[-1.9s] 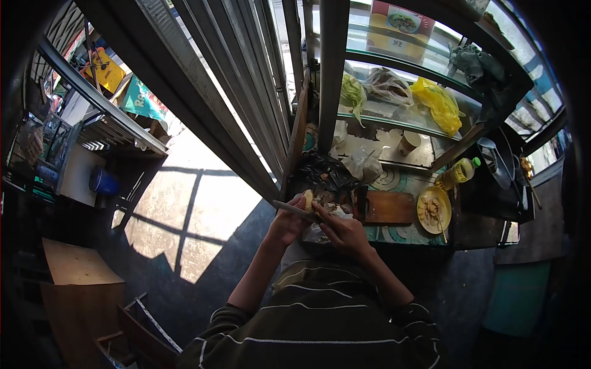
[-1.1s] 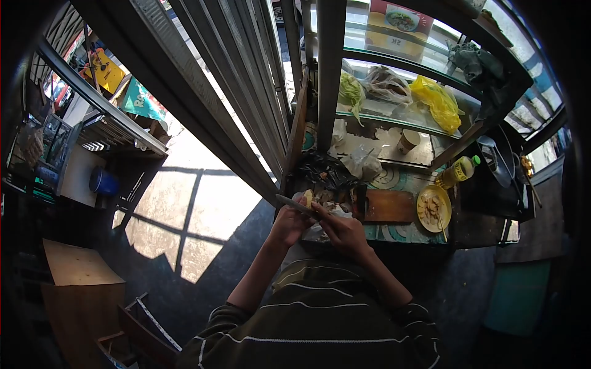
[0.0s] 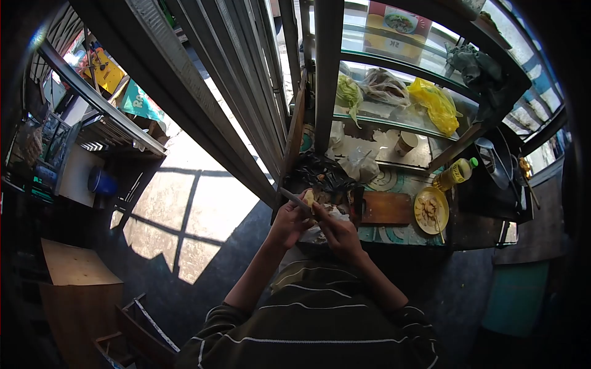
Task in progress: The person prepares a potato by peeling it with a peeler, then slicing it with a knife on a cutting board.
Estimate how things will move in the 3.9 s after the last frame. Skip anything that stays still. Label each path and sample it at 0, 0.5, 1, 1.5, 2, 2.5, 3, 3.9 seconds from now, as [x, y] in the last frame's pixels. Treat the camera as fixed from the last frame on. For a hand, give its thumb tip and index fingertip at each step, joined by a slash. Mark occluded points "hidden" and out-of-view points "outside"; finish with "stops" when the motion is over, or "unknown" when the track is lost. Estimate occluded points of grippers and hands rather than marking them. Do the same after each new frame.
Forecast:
kitchen knife: [303, 205] [306, 203] [304, 199] [322, 194] [326, 194] [322, 191] [303, 201] [306, 192]
left hand: [304, 201]/[310, 192] [305, 203]/[311, 193] [302, 200]/[311, 191] [308, 195]/[320, 192] [300, 190]/[311, 183] [306, 195]/[314, 189] [305, 205]/[312, 198] [305, 204]/[315, 200]
right hand: [323, 227]/[317, 205] [326, 225]/[320, 206] [324, 219]/[320, 197] [332, 211]/[326, 192] [337, 215]/[329, 196] [334, 209]/[331, 189] [321, 215]/[320, 187] [325, 212]/[319, 190]

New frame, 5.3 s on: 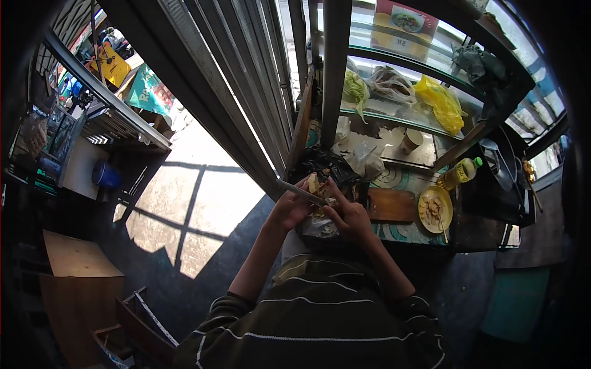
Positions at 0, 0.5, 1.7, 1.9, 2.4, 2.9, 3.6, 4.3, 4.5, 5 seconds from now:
small yellow potato: [313, 185] [312, 185] [313, 189] [311, 188] [316, 189] [317, 195] stops
kitchen knife: [307, 196] [309, 195] [305, 195] [304, 196] [307, 196] [309, 199] [309, 197] [324, 197] [327, 196] [333, 199]
left hand: [304, 181]/[315, 173] [305, 183]/[313, 173] [308, 192]/[315, 180] [308, 194]/[314, 180] [312, 194]/[318, 178] [310, 196]/[321, 185] [310, 198]/[317, 186] [306, 194]/[316, 186] stops
right hand: [327, 209]/[334, 178] [326, 209]/[326, 181] [324, 214]/[320, 191] [324, 214]/[319, 191] [328, 213]/[327, 188] [331, 218]/[327, 193] [328, 220]/[325, 197] [336, 215]/[329, 198] [339, 212]/[332, 194] [340, 206]/[335, 195]

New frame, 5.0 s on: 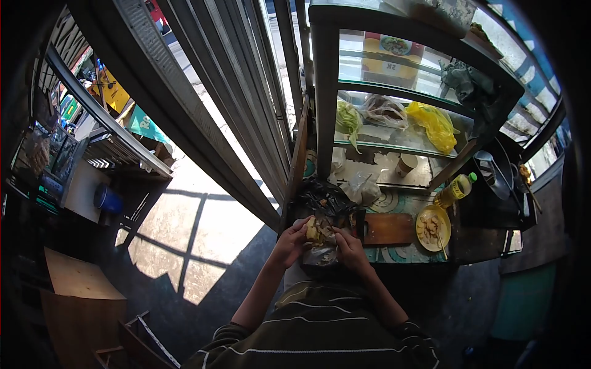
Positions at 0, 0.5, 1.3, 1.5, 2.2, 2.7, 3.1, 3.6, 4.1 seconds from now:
kitchen knife: [330, 230] [307, 228] [307, 226] [308, 227] [308, 227] [308, 222] [307, 220] [315, 210] [305, 227]
right hand: [337, 236]/[332, 225] [325, 245]/[321, 223] [326, 245]/[321, 223] [327, 245]/[322, 224] [328, 246]/[322, 226] [323, 241]/[322, 216] [326, 236]/[323, 210] [328, 229]/[324, 209] [324, 239]/[324, 210]

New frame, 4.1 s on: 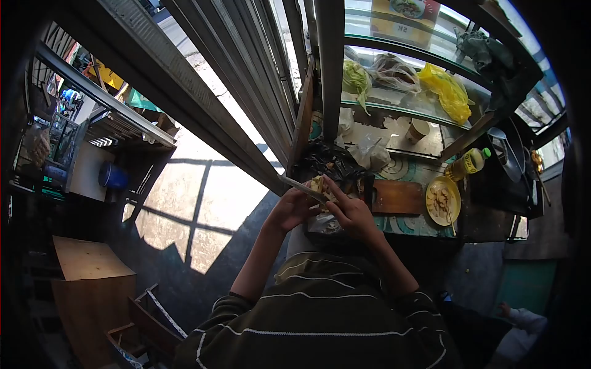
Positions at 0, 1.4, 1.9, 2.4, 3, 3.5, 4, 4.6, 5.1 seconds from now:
small yellow potato: [315, 187] [321, 202] [314, 192] [314, 197] [313, 195] [317, 196] [320, 195] [318, 193] [319, 201]
kitchen knife: [309, 192] [311, 186] [335, 175] [324, 182] [326, 173] [329, 173] [310, 199] [309, 192] [313, 184]
left hand: [304, 185]/[319, 180] [313, 197]/[324, 191] [305, 188]/[319, 185] [306, 190]/[320, 187] [305, 190]/[317, 189] [308, 191]/[319, 190] [308, 193]/[319, 191] [312, 193]/[320, 189] [314, 193]/[323, 191]
right hand: [329, 206]/[330, 174] [330, 206]/[327, 184] [346, 196]/[340, 178] [340, 203]/[337, 182] [341, 203]/[335, 185] [343, 200]/[342, 182] [331, 212]/[332, 183] [328, 206]/[329, 181] [332, 204]/[331, 183]

